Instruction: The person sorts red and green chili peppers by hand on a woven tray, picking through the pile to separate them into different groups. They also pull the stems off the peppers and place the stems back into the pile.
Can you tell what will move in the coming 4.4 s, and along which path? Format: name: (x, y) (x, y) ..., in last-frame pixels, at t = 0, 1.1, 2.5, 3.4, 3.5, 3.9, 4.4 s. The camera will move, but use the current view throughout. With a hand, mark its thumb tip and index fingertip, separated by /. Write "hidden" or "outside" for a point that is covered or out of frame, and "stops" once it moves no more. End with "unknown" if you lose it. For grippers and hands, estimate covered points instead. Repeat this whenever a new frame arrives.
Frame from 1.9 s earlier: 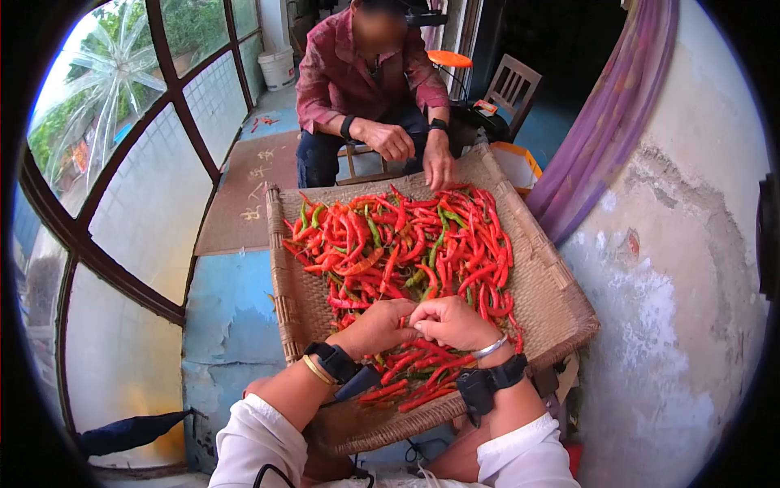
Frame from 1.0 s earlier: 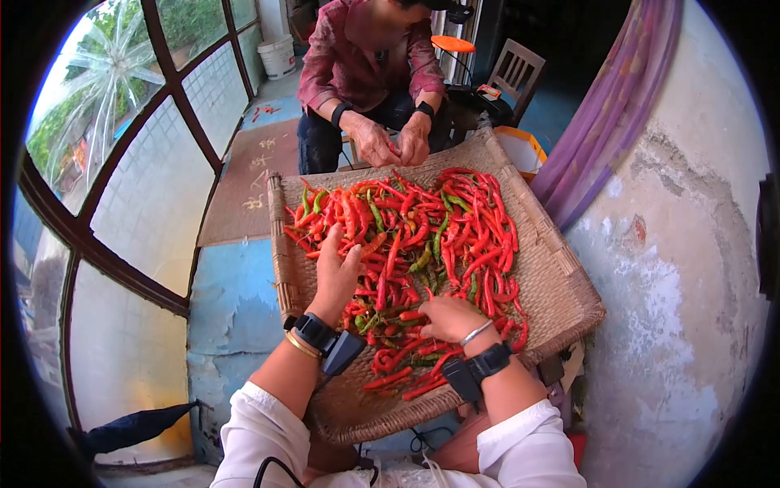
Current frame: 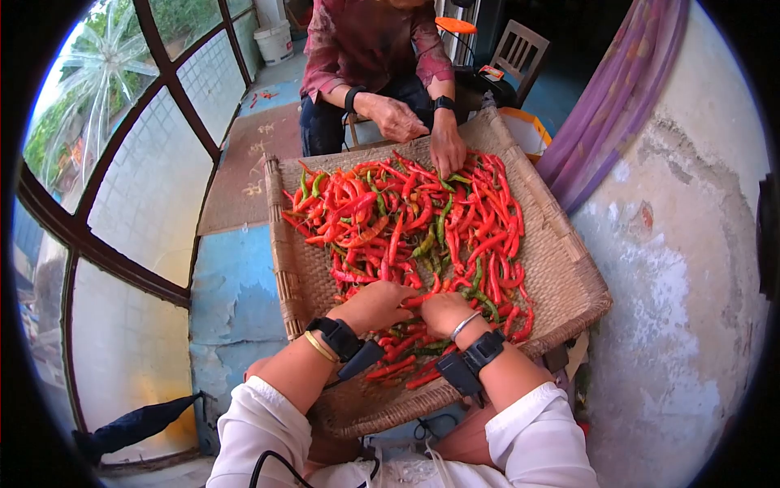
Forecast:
curved green chili pepper: hidden hidden (429, 282) (385, 234) stops
red chili pepper: hidden hidden hidden hidden hidden (414, 269) (389, 213)
left hand: (408, 316)/(415, 294) (413, 289)/(412, 275) (430, 292)/(433, 283) (420, 294)/(421, 287) (420, 293)/(421, 285) (427, 298)/(421, 286) (394, 242)/(404, 249)
right hand: (431, 326)/(432, 318) (461, 303)/(460, 287) (429, 272)/(419, 254) (482, 270)/(481, 269) (481, 266)/(482, 267) (424, 280)/(425, 276) (462, 239)/(458, 248)

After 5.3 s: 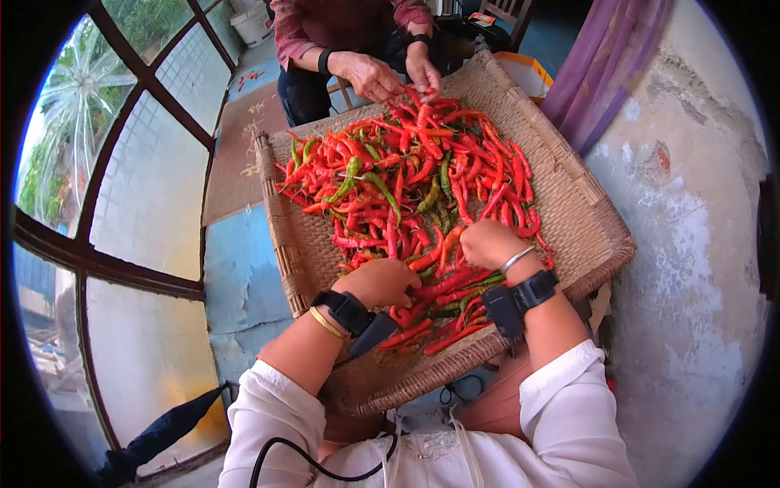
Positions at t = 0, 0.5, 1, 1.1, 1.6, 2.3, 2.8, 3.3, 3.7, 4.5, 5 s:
orange-red chili pepper: hidden hidden hidden hidden hidden hidden hidden (419, 229) (441, 209) (452, 227) hidden
short orange chili pepper: hidden hidden hidden hidden hidden hidden hidden hidden hidden (395, 220) (411, 231)
left hand: (408, 304)/(416, 285) (420, 261)/(418, 246) (412, 283)/(413, 266) (413, 282)/(414, 263) (413, 259)/(411, 247) (413, 270)/(404, 257) (413, 275)/(412, 258) (417, 260)/(410, 245) (434, 250)/(438, 231) (415, 227)/(421, 233) (421, 245)/(424, 242)
right hand: (473, 251)/(472, 248) (466, 226)/(468, 230) (465, 235)/(467, 228) (466, 237)/(469, 231) (474, 244)/(476, 238) (480, 185)/(498, 151) (472, 210)/(474, 191) (427, 269)/(433, 247) (450, 236)/(431, 225) (469, 245)/(443, 220) (476, 230)/(468, 216)

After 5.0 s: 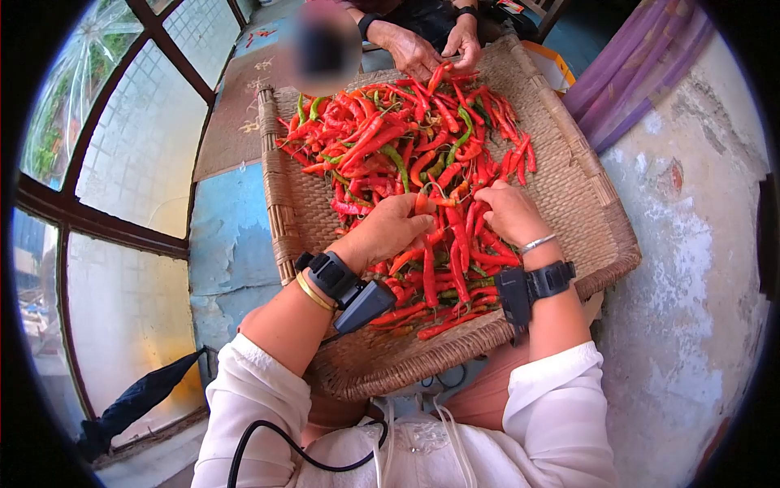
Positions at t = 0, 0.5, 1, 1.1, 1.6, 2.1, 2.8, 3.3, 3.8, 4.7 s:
small red chili pepper: hidden hidden hidden hidden (556, 152) (536, 157) (536, 157) hidden hidden hidden
long orange-red chili pepper: hidden hidden hidden hidden hidden hidden hidden (498, 140) (516, 126) hidden
left hand: (432, 220)/(434, 217) (433, 222)/(432, 222) (434, 223)/(436, 220) (435, 226)/(436, 222) (433, 223)/(436, 222) (434, 224)/(435, 221) (433, 224)/(433, 218) (435, 218)/(432, 228) (435, 219)/(429, 229) (440, 234)/(433, 230)
right hand: (487, 212)/(481, 196) (523, 178)/(526, 175) (487, 212)/(505, 210) (489, 215)/(506, 212) (558, 167)/(564, 175) (494, 224)/(497, 219) (458, 238)/(475, 231) (527, 156)/(523, 167) (457, 247)/(474, 236) (539, 144)/(528, 151)

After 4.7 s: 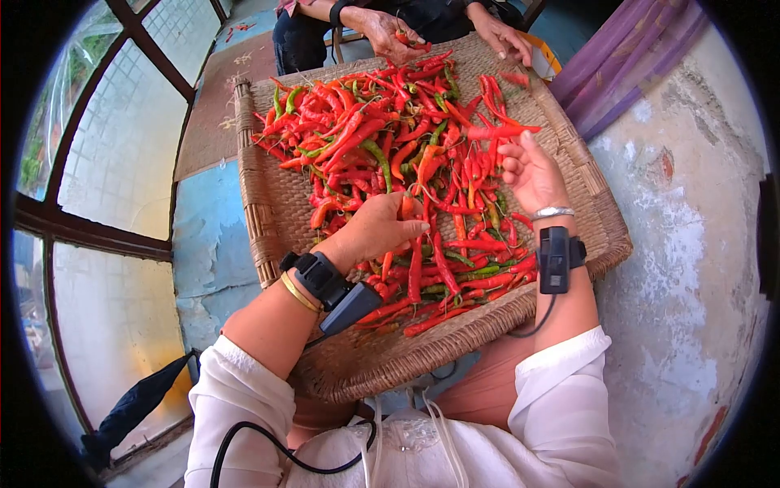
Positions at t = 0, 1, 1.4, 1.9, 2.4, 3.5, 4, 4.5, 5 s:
thin orange-red chili pepper: hidden hidden hidden hidden hidden hidden hidden (526, 124) (504, 110)
left hand: (423, 228)/(416, 224) (412, 207)/(407, 217) (413, 213)/(410, 214) (409, 212)/(408, 209) (409, 215)/(402, 211) (417, 227)/(407, 222) (415, 224)/(404, 221) (422, 235)/(413, 240) (409, 198)/(414, 201)
right hand: (527, 133)/(514, 140) (457, 220)/(471, 215) (458, 230)/(459, 225) (432, 243)/(436, 228) (410, 259)/(421, 247) (428, 210)/(427, 188) (428, 189)/(431, 188) (529, 125)/(523, 127) (408, 217)/(411, 219)

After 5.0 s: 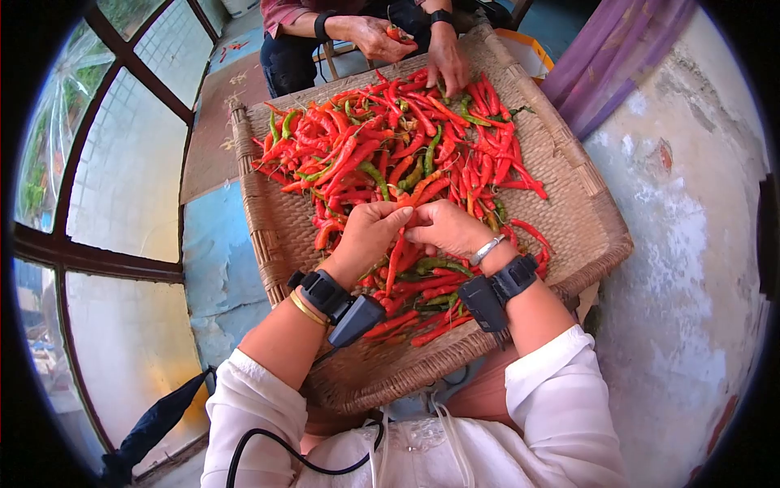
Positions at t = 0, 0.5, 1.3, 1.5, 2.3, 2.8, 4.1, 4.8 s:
left hand: (407, 216)/(412, 218) (412, 245)/(410, 225) (401, 259)/(404, 255) (404, 251)/(409, 248) (403, 264)/(402, 247) (403, 266)/(397, 258) (430, 255)/(427, 242) (424, 264)/(426, 256)
right hand: (407, 234)/(410, 235) (442, 191)/(439, 181) (512, 149)/(505, 154) (444, 221)/(438, 203) (486, 261)/(490, 246) (502, 216)/(507, 221) (524, 160)/(521, 156) (462, 254)/(463, 237)

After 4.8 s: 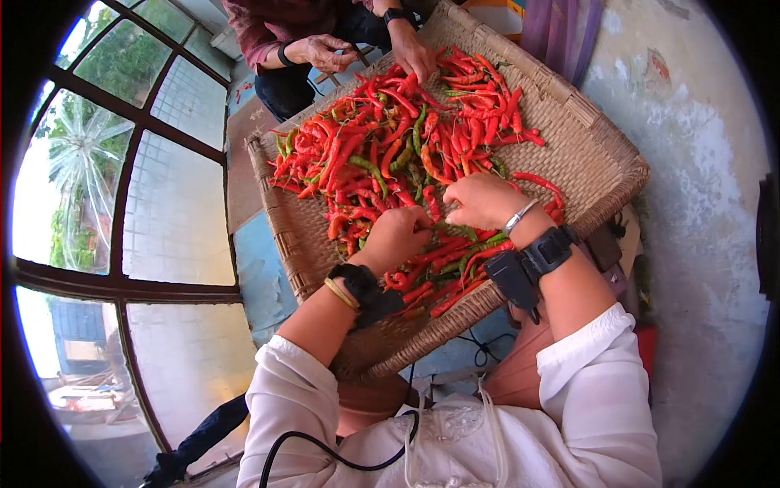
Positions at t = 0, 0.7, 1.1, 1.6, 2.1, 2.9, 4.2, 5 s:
red chili pepper: hidden hidden (438, 217) (401, 184) (434, 142) hidden hidden hidden
left hand: (424, 234)/(424, 226) (449, 261)/(441, 239) (430, 228)/(427, 211) (402, 180)/(403, 182) (411, 182)/(413, 182) (428, 238)/(431, 219) (420, 188)/(425, 182) (406, 193)/(404, 181)
right hand: (451, 215)/(452, 200) (468, 133)/(474, 138) (466, 158)/(472, 157) (448, 194)/(452, 185) (437, 165)/(447, 167) (464, 205)/(460, 204) (468, 121)/(465, 124) (446, 146)/(446, 152)

